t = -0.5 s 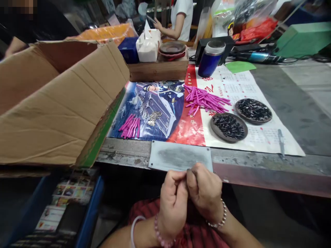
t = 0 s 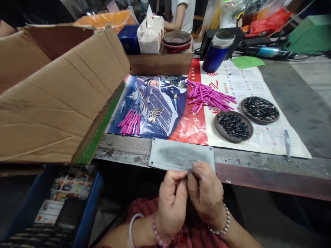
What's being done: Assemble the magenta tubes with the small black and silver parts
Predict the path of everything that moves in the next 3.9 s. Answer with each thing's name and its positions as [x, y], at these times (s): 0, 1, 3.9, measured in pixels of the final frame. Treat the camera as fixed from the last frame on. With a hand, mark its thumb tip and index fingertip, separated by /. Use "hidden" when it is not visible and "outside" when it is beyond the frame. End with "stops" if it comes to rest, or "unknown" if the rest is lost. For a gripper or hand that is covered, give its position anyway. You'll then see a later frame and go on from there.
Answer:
magenta tube: hidden [185, 178] [126, 106]
left hand: [183, 179]/[189, 177] [179, 182]/[184, 180] [134, 110]/[131, 102]
right hand: [191, 173]/[187, 174] [189, 172]/[190, 181] [191, 170]/[185, 173]

